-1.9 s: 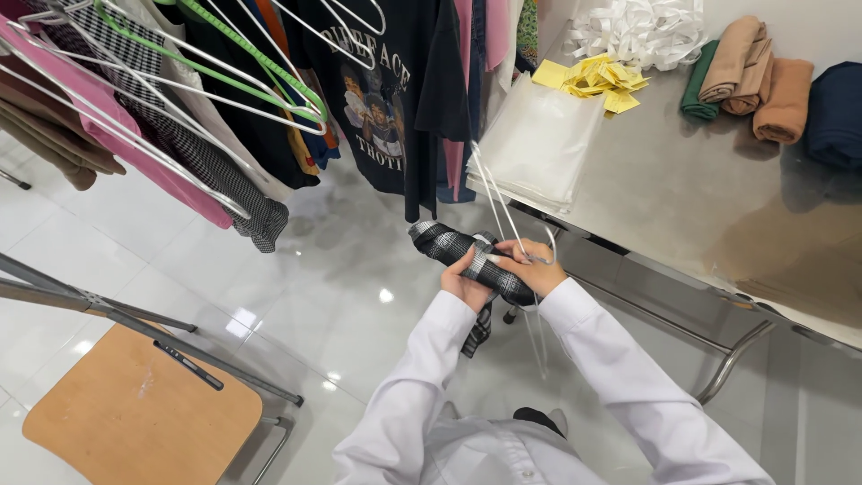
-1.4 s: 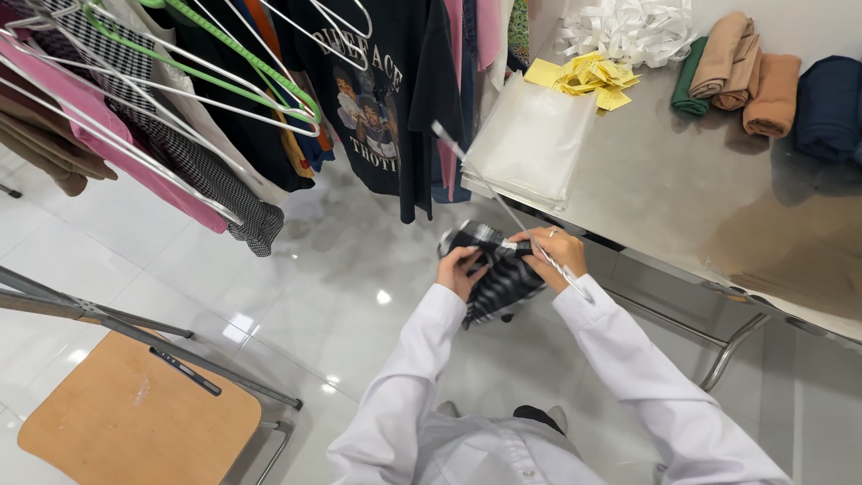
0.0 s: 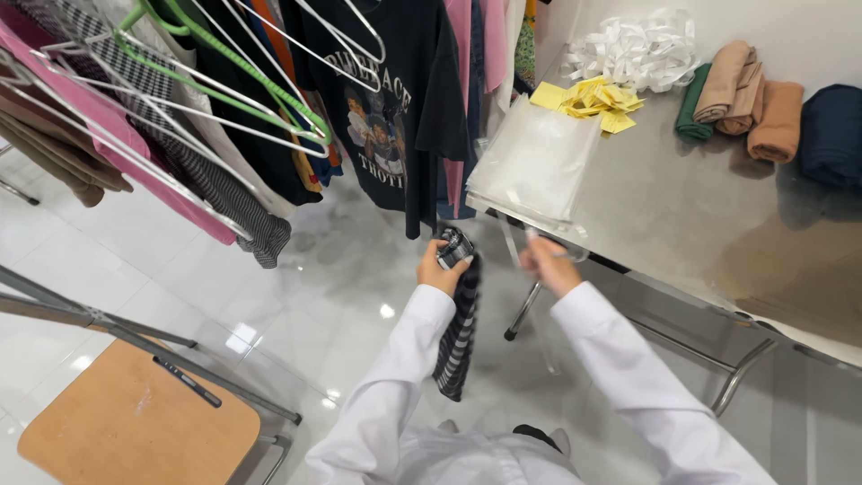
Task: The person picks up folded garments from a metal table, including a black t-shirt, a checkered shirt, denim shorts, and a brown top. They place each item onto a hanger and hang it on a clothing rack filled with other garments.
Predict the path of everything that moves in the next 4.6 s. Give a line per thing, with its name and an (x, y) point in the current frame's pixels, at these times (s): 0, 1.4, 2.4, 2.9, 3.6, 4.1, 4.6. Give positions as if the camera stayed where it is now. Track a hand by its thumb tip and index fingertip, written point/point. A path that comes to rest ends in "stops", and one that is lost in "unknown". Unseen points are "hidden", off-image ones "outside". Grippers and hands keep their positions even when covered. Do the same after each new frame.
black and white checkered pants: (458, 310) (479, 319) (466, 295) (470, 289) (438, 303) (440, 297) (472, 313)
white wire hanger: (536, 276) (520, 259) (495, 252) (502, 251) (513, 219) (520, 208) (526, 268)
left hand: (471, 261)/(449, 244) (465, 248)/(434, 244) (464, 244)/(448, 222) (473, 244)/(459, 222) (434, 211)/(432, 209) (437, 225)/(436, 225) (412, 239)/(421, 235)
right hand: (529, 239)/(522, 252) (501, 247)/(529, 268) (473, 243)/(498, 258) (480, 243)/(505, 258) (538, 211)/(514, 222) (549, 204)/(529, 219) (521, 254)/(533, 280)

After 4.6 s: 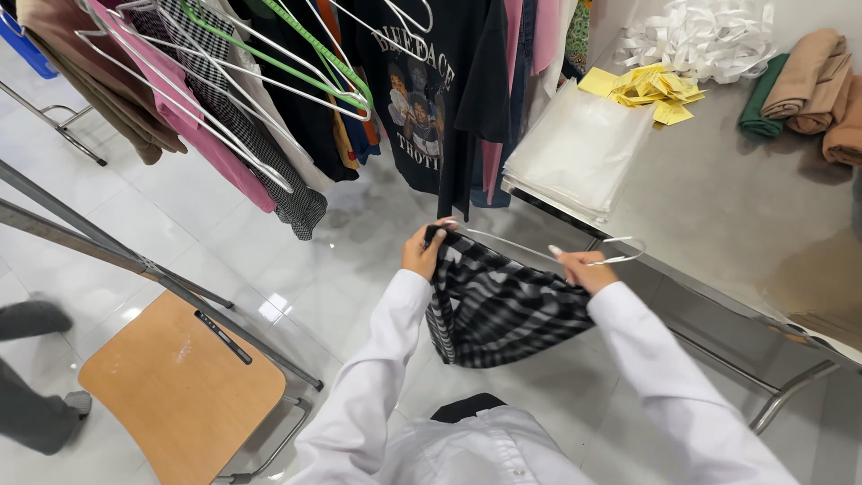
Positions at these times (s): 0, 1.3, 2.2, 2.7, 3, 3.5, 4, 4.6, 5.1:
black and white checkered pants: (498, 307) (526, 299) (479, 144) (444, 37) (435, 48) (441, 36) stops
white wire hanger: (559, 267) (535, 219) (445, 62) outside outside outside stops
white wire hanger: (411, 11) (411, 11) (411, 11) (411, 11) (411, 11) outside outside (527, 17) (699, 179)
left hand: (445, 227)/(454, 223) (463, 204)/(456, 208) (412, 81)/(438, 85) (414, 36)/(415, 63) (405, 32)/(410, 57) (415, 34)/(419, 61) (412, 39)/(418, 67) (448, 110)/(451, 129) (551, 177)/(550, 199)
right hand: (555, 253)/(565, 280) (616, 264)/(610, 256) (516, 93)/(517, 94) outside outside (429, 4)/outside outside (573, 104)/(577, 109) (691, 198)/(690, 217)

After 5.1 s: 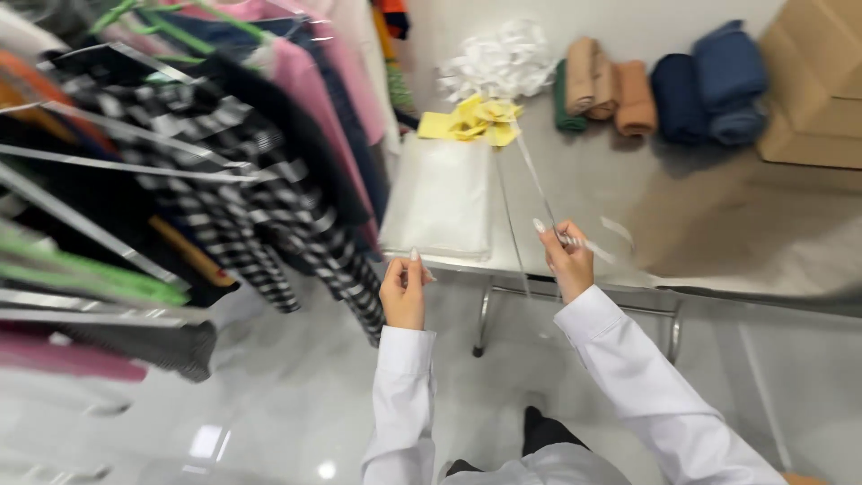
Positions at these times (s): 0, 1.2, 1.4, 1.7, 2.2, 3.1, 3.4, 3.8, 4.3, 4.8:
white wire hanger: (536, 222) (778, 155) (788, 142) (779, 138) (787, 143) (769, 141) (747, 152) (707, 190) (642, 205) (507, 346)
blue denim jeans: (730, 65) (730, 65) (730, 65) (730, 65) (717, 70) (698, 152) (690, 154) (674, 182) (589, 238) (493, 266)
left hand: (416, 255)/(424, 276) (684, 113)/(696, 129) (714, 88)/(702, 108) (723, 124)/(697, 90) (712, 120)/(708, 83) (661, 173)/(638, 161) (698, 177)/(661, 158) (671, 199)/(638, 201) (587, 234)/(558, 242) (417, 290)/(431, 270)
right hand: (540, 227)/(546, 244) (794, 144)/(785, 168) (802, 132)/(791, 154) (795, 131)/(784, 152) (807, 138)/(794, 159) (757, 134)/(739, 145) (741, 126)/(715, 144) (701, 148)/(667, 161) (627, 189)/(596, 204) (531, 231)/(513, 240)

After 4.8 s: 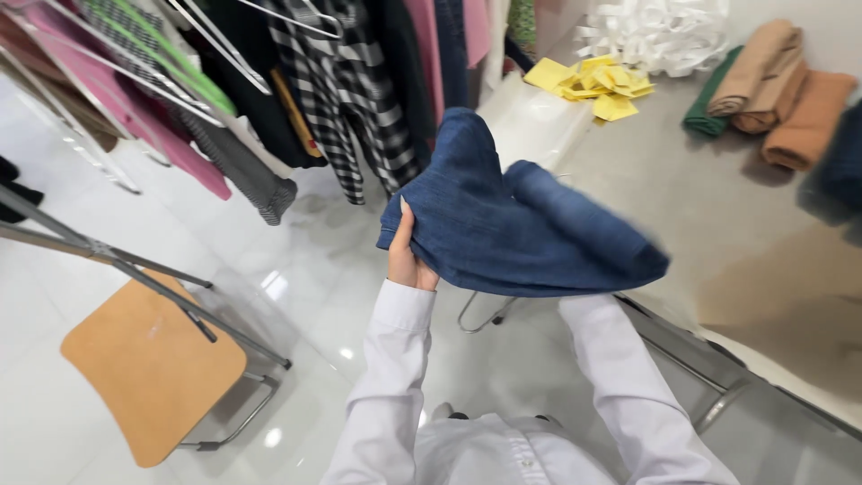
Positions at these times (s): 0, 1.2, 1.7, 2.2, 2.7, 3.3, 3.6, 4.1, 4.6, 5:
white wire hanger: (492, 310) (661, 339) (733, 383) (768, 322) (817, 262) (789, 182) (737, 181) (744, 188) (749, 172) (684, 208)
blue denim jeans: (512, 229) (588, 213) (610, 215) (609, 215) (609, 215) (621, 215) (620, 213) (603, 224) (654, 229) (582, 249)
left hand: (402, 199)/(427, 191) (419, 214)/(427, 219) (464, 219)/(464, 226) (564, 194)/(576, 207) (706, 213)/(679, 196) (731, 226)/(714, 200) (721, 212)/(708, 210) (714, 206)/(704, 204) (605, 181)/(607, 182) (500, 176)/(499, 179)
right hand: (573, 216)/(552, 218) (637, 275)/(621, 282) (705, 313)/(682, 343) (807, 261)/(750, 278) (844, 219)/(814, 228) (799, 202)/(795, 199) (753, 189)/(745, 193) (727, 199)/(729, 200) (768, 190)/(755, 191) (714, 210)/(701, 223)

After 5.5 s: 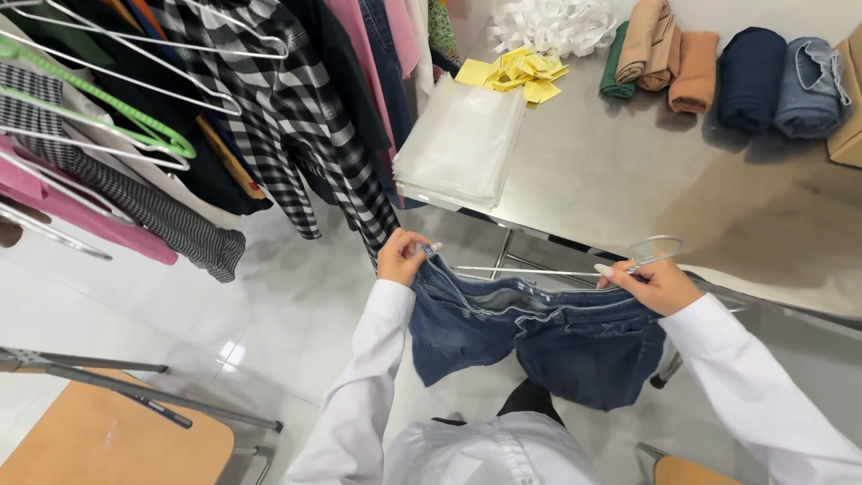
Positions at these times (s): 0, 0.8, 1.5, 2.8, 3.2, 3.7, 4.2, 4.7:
white wire hanger: (579, 276) (556, 267) (552, 259) (557, 257) (551, 257) (500, 254) (470, 226) (467, 216)
blue denim jeans: (532, 337) (536, 334) (510, 322) (508, 322) (509, 323) (483, 320) (450, 312) (449, 300)
left hand: (433, 247)/(428, 243) (427, 253)/(427, 237) (418, 240)/(420, 227) (424, 238)/(425, 227) (422, 241)/(426, 233) (374, 252)/(373, 240) (328, 233)/(330, 231) (324, 222)/(325, 223)
right hand: (607, 273)/(604, 288) (578, 262)/(577, 285) (576, 246)/(570, 272) (579, 241)/(571, 268) (572, 245)/(570, 269) (564, 305)/(556, 257) (542, 266)/(545, 254) (549, 272)/(566, 260)

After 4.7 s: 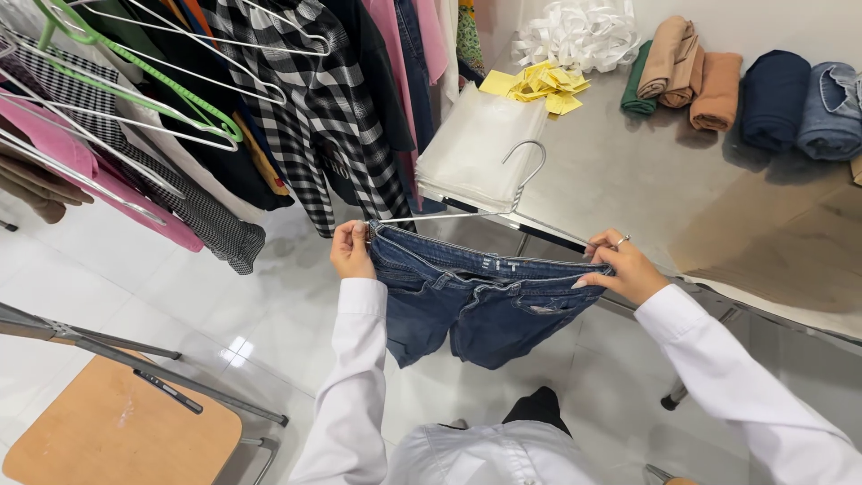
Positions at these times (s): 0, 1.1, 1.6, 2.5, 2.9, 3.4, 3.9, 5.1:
white wire hanger: (498, 222) (488, 209) (477, 213) (465, 213) (467, 216) (481, 217) (427, 186) (334, 72)
blue denim jeans: (478, 303) (474, 298) (477, 289) (483, 297) (485, 300) (481, 303) (444, 279) (396, 156)
white wire hanger: (259, 30) (259, 30) (259, 30) (259, 30) (259, 30) (259, 30) (259, 30) (184, 59)
left hand: (359, 221)/(360, 222) (339, 231)/(342, 233) (329, 240)/(334, 242) (322, 234)/(330, 236) (328, 229)/(336, 233) (339, 219)/(343, 223) (318, 194)/(303, 185) (257, 91)/(279, 94)
right hand: (577, 281)/(595, 270) (610, 259)/(634, 227) (623, 245)/(612, 230) (625, 240)/(618, 230) (629, 250)/(624, 237) (622, 247)/(597, 232) (500, 217)/(502, 231) (390, 96)/(392, 106)

